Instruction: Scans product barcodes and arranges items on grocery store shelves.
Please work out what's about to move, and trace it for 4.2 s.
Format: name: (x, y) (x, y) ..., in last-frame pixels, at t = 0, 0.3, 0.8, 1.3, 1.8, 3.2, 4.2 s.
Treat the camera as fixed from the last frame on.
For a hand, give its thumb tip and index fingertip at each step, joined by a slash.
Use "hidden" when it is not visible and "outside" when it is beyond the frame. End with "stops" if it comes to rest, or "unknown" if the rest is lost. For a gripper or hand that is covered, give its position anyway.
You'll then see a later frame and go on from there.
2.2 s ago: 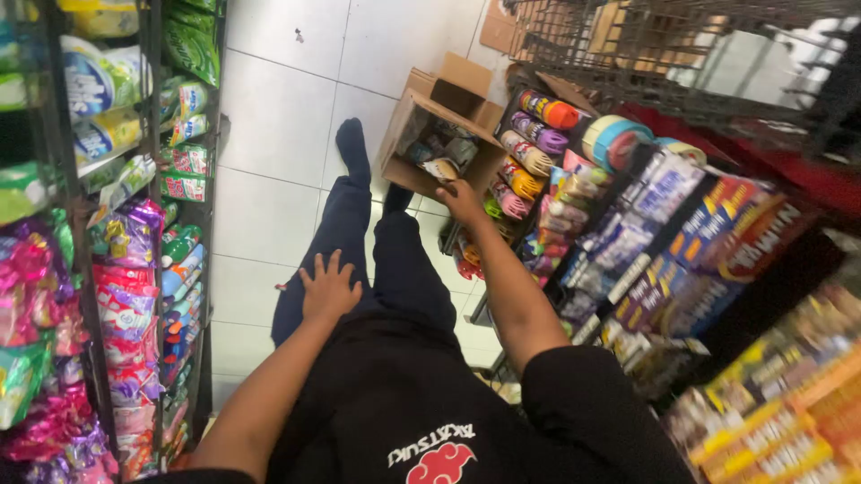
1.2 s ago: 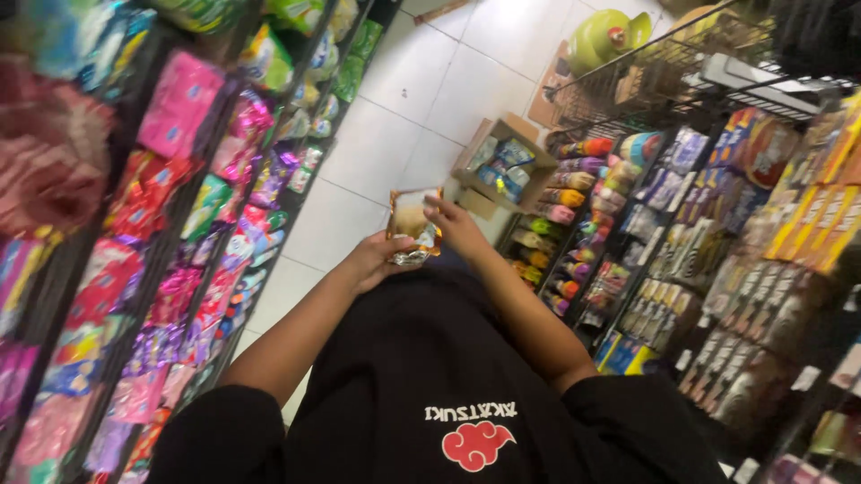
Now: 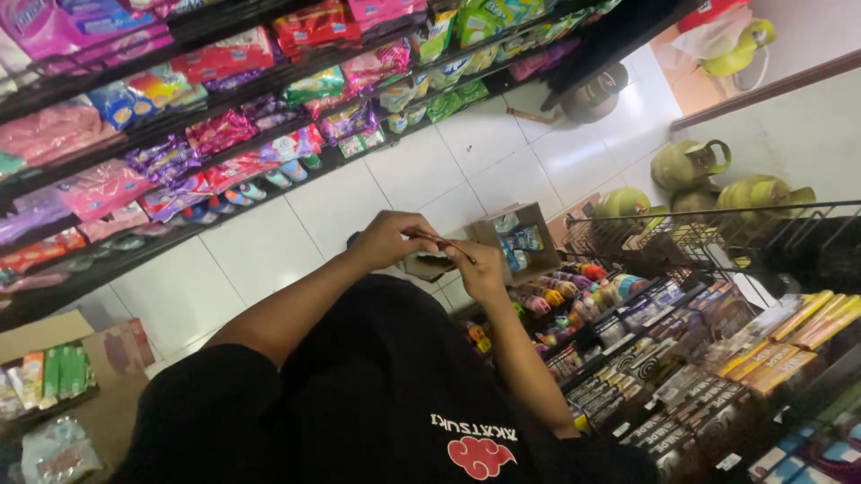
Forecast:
gold and brown Kispray refill pouch: (429, 258) (415, 258) (377, 243) (293, 237) (270, 203) (218, 223) (251, 162)
left hand: (436, 250)/(436, 239) (418, 244)/(412, 237) (367, 250)/(361, 238) (270, 252)/(269, 242) (242, 211)/(226, 209) (197, 199)/(242, 194) (233, 153)/(273, 141)
right hand: (448, 247)/(444, 242) (432, 245)/(428, 236) (412, 216)/(417, 209) (339, 211)/(345, 203) (313, 180)/(319, 174) outside (325, 311)/(335, 300)

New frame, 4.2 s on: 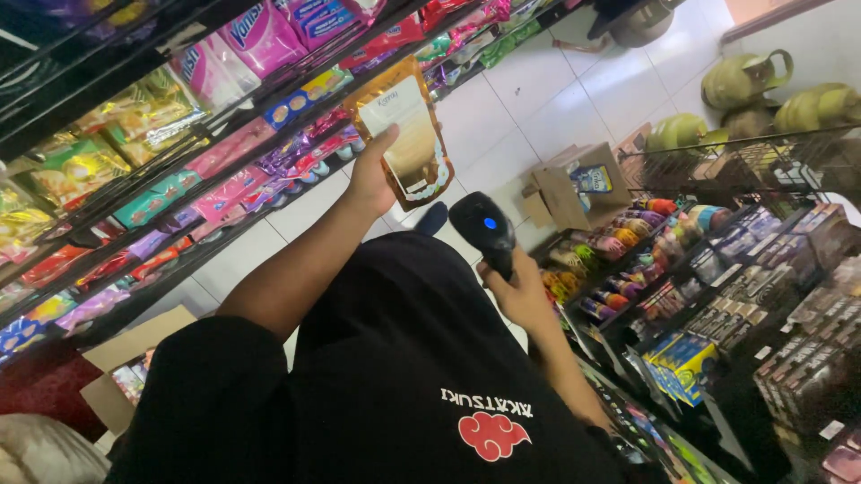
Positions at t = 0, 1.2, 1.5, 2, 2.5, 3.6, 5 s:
gold and brown Kispray refill pouch: (405, 134) (369, 134) (352, 166) (316, 184) (332, 190) (480, 141) outside
black handheld barcode scanner: (487, 231) (462, 182) outside hidden hidden hidden hidden
left hand: (395, 127)/(420, 111) (323, 120)/(371, 103) (274, 148)/(354, 121) (239, 172)/(322, 145) (255, 166)/(343, 146) (444, 136)/(447, 104) outside
right hand: (483, 268)/(487, 257) (461, 223)/(468, 192) (428, 36)/outside outside unknown

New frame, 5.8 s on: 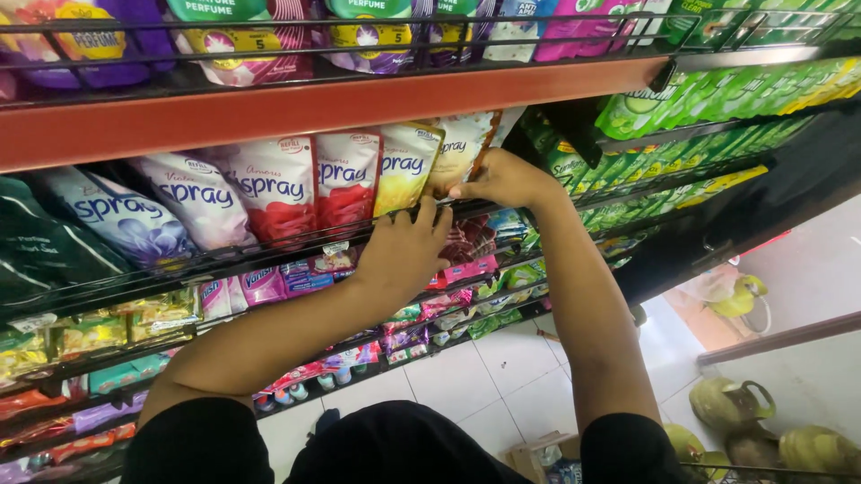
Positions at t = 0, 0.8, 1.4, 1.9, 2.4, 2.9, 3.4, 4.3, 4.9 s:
left hand: (441, 268)/(443, 207) (439, 270)/(437, 215) (435, 260)/(431, 208) (436, 268)/(431, 214) (443, 287)/(441, 236) (436, 342)/(440, 298) (442, 285)/(445, 249) (431, 221)/(426, 210) (432, 224)/(434, 210)

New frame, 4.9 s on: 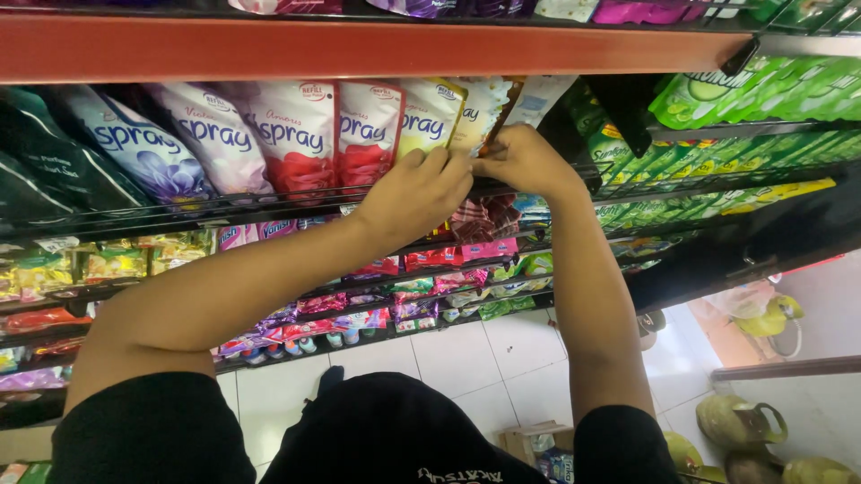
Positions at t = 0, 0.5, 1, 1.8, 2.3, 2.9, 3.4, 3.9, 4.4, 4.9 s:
gold and brown Kispray refill pouch: (482, 116) (492, 128) (501, 159) hidden hidden hidden hidden hidden hidden hidden
left hand: (447, 190)/(451, 175) (440, 213)/(443, 192) (472, 331)/(465, 319) (388, 393)/(383, 387) (452, 403)/(443, 395) (498, 455)/(493, 441) (494, 435)/(489, 431) (496, 428)/(492, 427) (493, 429)/(488, 427) (500, 427)/(495, 425)
right hand: (474, 168)/(467, 149) (473, 167)/(466, 155) (473, 186)/(479, 173) (484, 421)/(485, 411) outside (507, 434)/(505, 435) (507, 439)/(507, 440) (511, 432)/(510, 431) (512, 415)/(509, 418) (509, 404)/(510, 407)

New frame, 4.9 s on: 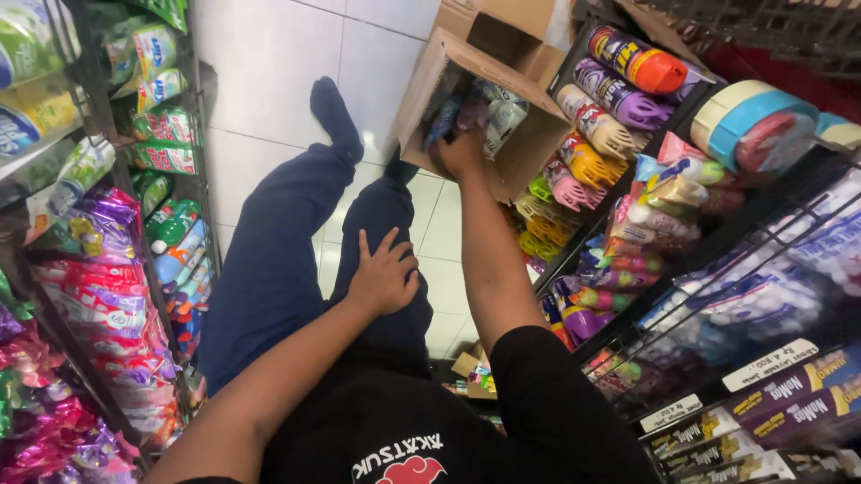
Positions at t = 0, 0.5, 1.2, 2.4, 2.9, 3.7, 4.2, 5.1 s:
pink refill pouch with yellow stripes: (472, 113) (470, 116) (424, 260) outside outside outside outside outside
left hand: (413, 274)/(412, 266) (412, 277)/(410, 270) (362, 227)/(412, 232) outside outside outside outside outside
right hand: (438, 129)/(448, 118) (450, 135)/(457, 128) (452, 286)/(452, 279) outside outside outside unknown

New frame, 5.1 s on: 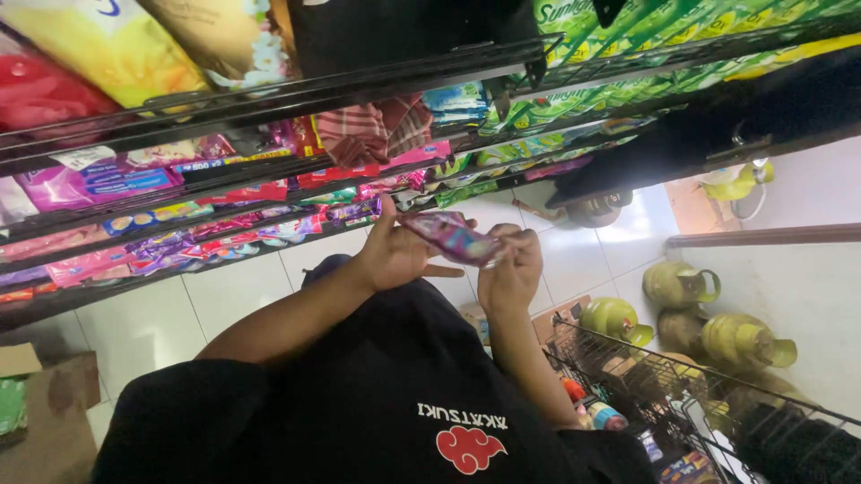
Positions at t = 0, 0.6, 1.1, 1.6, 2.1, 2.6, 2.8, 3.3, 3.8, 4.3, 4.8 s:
black handheld barcode scanner: hidden hidden hidden hidden (363, 256) (365, 341) (365, 327) (365, 322) (369, 321) (410, 316) (398, 316)
pink refill pouch with yellow stripes: (452, 238) (325, 241) (184, 231) (221, 252) (253, 237) (330, 208) (333, 198) (336, 191) (345, 200) (346, 253) (349, 263)
left hand: (389, 194)/(459, 215) (285, 243)/(310, 229) (213, 273)/(234, 243) (224, 305)/(247, 259) (235, 255)/(267, 239) (303, 221)/(346, 214) (331, 254)/(346, 202) (335, 260)/(345, 197) (340, 259)/(351, 201) (328, 273)/(361, 256) (330, 282)/(361, 276)
right hand: (507, 245)/(507, 241) (380, 261)/(390, 260) (227, 284)/(238, 278) (270, 78)/(272, 65) (346, 295)/(361, 273) (354, 378)/(351, 364) (352, 366)/(349, 361) (357, 361)/(354, 348) (360, 358)/(361, 344) (409, 339)/(393, 303) (408, 332)/(382, 310)

